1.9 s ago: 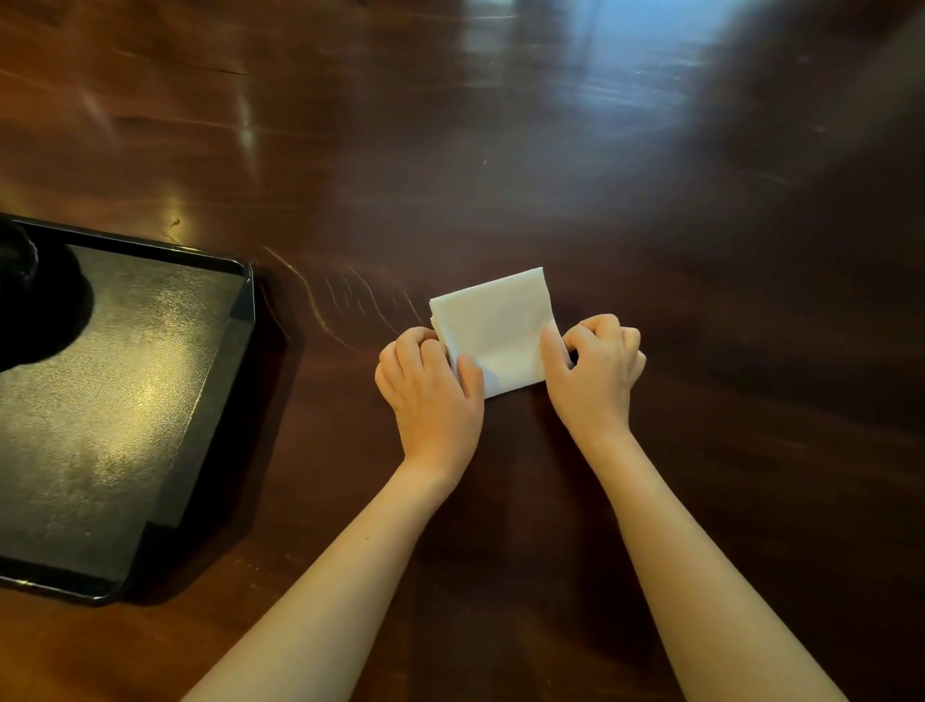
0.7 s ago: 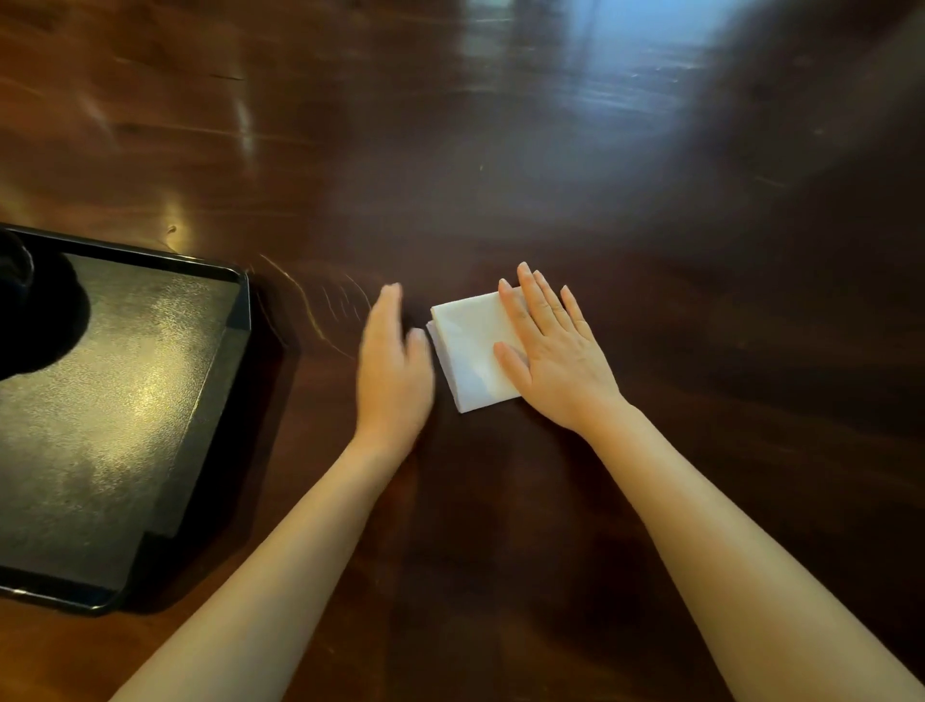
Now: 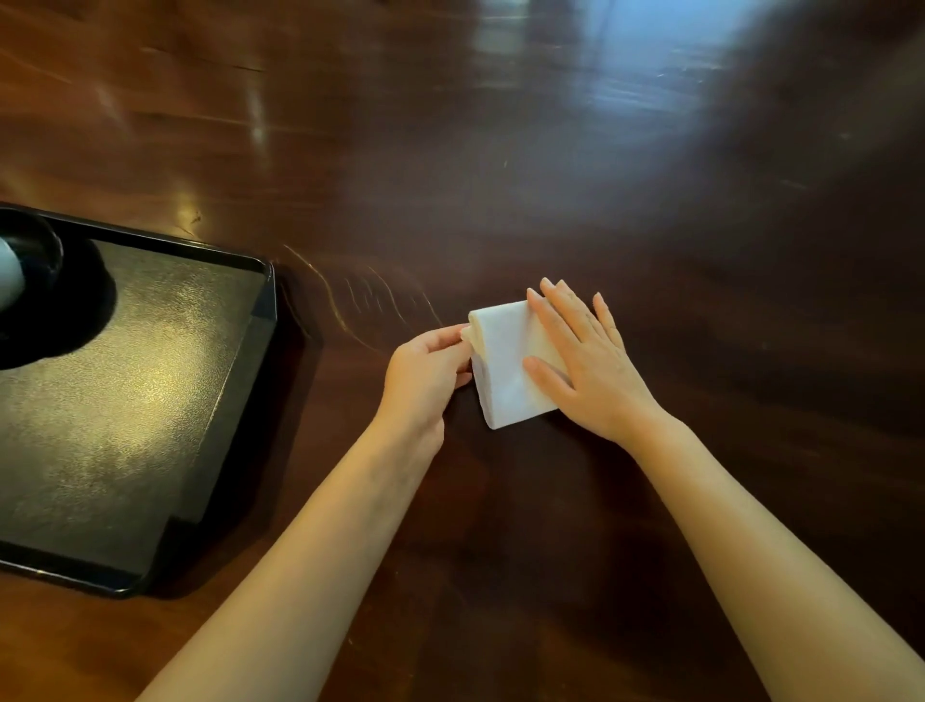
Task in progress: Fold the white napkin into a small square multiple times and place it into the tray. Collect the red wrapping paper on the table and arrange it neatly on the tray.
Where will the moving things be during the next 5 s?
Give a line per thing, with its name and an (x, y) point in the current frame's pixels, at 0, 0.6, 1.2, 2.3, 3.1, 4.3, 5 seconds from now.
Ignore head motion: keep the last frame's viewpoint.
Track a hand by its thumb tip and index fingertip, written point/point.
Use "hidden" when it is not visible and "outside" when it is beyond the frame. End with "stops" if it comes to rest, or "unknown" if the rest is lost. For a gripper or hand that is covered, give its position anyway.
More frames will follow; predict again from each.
white folded napkin: (526, 360) (547, 373) (545, 373) (624, 235) (26, 234) (187, 320) (187, 300)
left hand: (477, 341)/(476, 330) (487, 355)/(492, 340) (508, 342)/(512, 326) (593, 144)/(616, 169) outside (74, 344)/(80, 295) outside
right hand: (530, 350)/(530, 284) (495, 356)/(505, 323) (583, 319)/(590, 299) (744, 135)/(700, 180) outside (156, 358)/(200, 332) outside

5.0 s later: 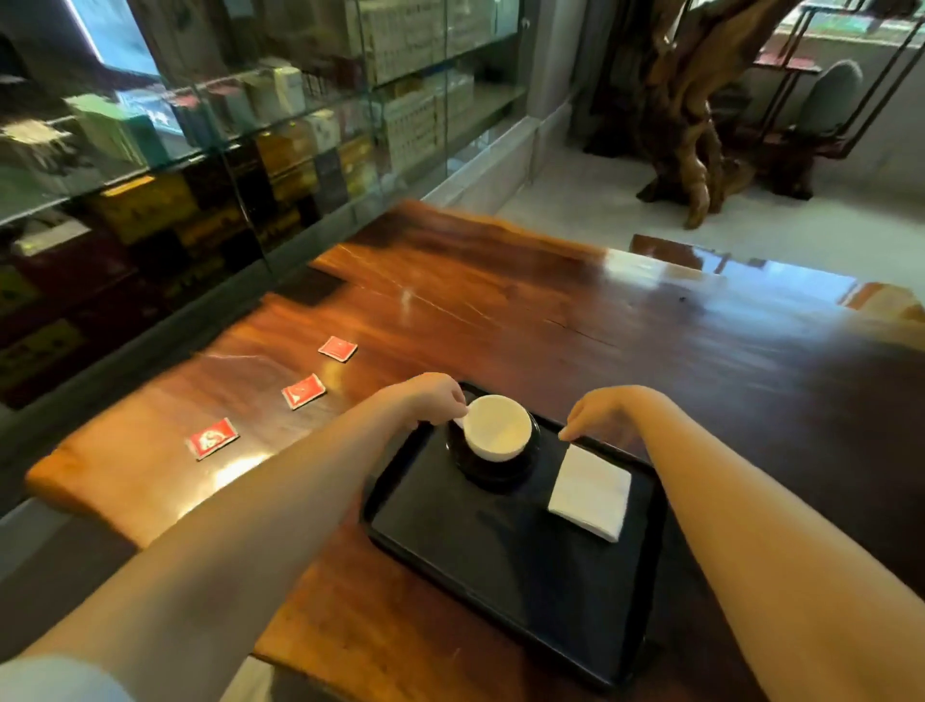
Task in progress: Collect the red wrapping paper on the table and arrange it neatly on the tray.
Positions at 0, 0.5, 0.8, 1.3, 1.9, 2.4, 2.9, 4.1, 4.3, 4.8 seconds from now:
red paper packet: (212, 439) (212, 439) (212, 439) (230, 434) (249, 395) (269, 375) hidden hidden hidden (497, 529)
red paper packet: (303, 391) (303, 391) (303, 391) (309, 394) (313, 379) (276, 369) (264, 391) (395, 407) (466, 482) (510, 538)
red paper packet: (338, 349) (338, 349) (338, 349) (338, 349) (338, 349) (338, 349) (337, 347) (417, 422) (482, 497) (514, 561)
left hand: (464, 406)/(461, 413) (250, 387)/(254, 379) (201, 438)/(200, 410) (223, 446)/(215, 424) (235, 394)/(247, 387) (260, 360)/(275, 356) (256, 390)/(263, 381) (401, 423)/(401, 404) (462, 480)/(466, 470) (492, 519)/(492, 498)
right hand: (559, 436)/(571, 426) (366, 372)/(381, 379) (304, 384)/(317, 372) (306, 397)/(321, 373) (324, 367)/(325, 365) (288, 355)/(286, 353) (336, 349)/(353, 341) (425, 400)/(420, 411) (490, 476)/(456, 484) (511, 521)/(518, 512)

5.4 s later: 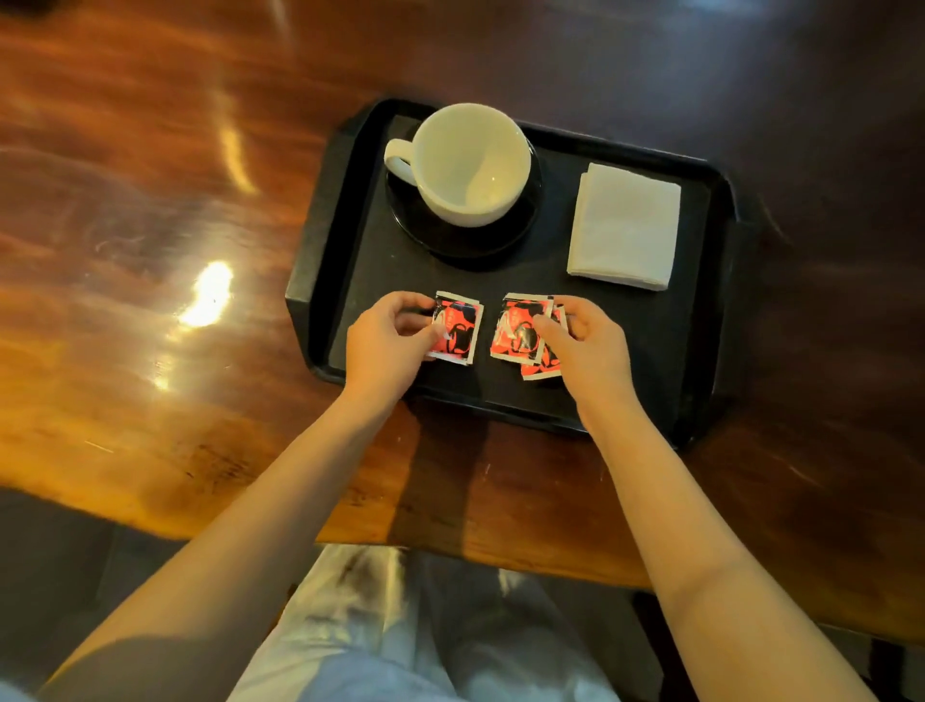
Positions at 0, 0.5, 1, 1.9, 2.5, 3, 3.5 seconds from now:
red paper packet: (454, 329) (449, 339) (447, 347) (448, 344) (449, 343) (452, 343) (469, 348)
red paper packet: (520, 329) (490, 344) (485, 349) (478, 351) (481, 350) (482, 351) (503, 350)
red paper packet: (545, 353) (525, 351) (523, 349) (515, 358) (518, 354) (519, 358) (543, 354)
left hand: (441, 320)/(432, 300) (447, 325)/(432, 291) (465, 375)/(462, 300) (469, 371)/(470, 295) (469, 369)/(470, 294) (471, 371)/(474, 295) (491, 372)/(474, 290)
right hand: (534, 312)/(544, 291) (505, 326)/(522, 309) (495, 335)/(513, 310) (526, 338)/(551, 319) (503, 374)/(518, 306) (496, 377)/(515, 308) (522, 377)/(531, 307)

